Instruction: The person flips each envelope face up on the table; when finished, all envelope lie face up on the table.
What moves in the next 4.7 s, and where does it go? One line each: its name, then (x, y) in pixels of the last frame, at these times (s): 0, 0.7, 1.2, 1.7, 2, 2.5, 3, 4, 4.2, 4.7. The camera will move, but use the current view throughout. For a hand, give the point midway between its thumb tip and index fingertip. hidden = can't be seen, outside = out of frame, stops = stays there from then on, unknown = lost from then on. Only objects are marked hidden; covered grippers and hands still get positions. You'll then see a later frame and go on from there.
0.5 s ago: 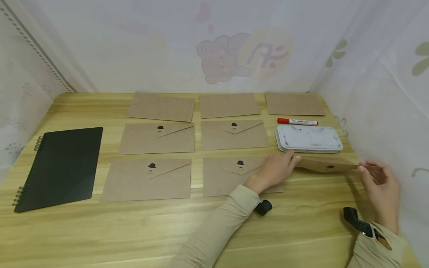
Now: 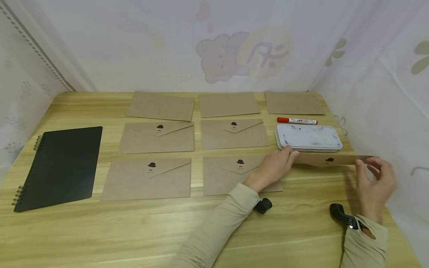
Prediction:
brown envelope with hat print: (327, 159) (330, 160) (333, 159) (332, 162) (331, 164) (326, 170) (322, 174) stops
left hand: (292, 157) (297, 159) (293, 153) (295, 151) (296, 157) (298, 173) (297, 178) (294, 177) (295, 177) (244, 148)
right hand: (362, 160) (359, 159) (361, 157) (363, 158) (363, 160) (351, 166) (343, 169) (341, 170) (341, 169) (344, 155)

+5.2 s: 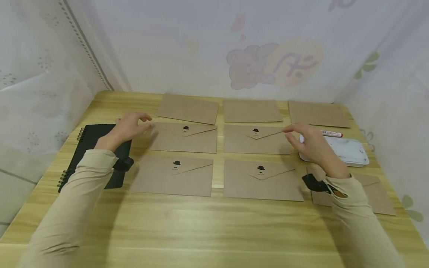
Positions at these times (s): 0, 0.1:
right hand: (282, 133) (263, 132)

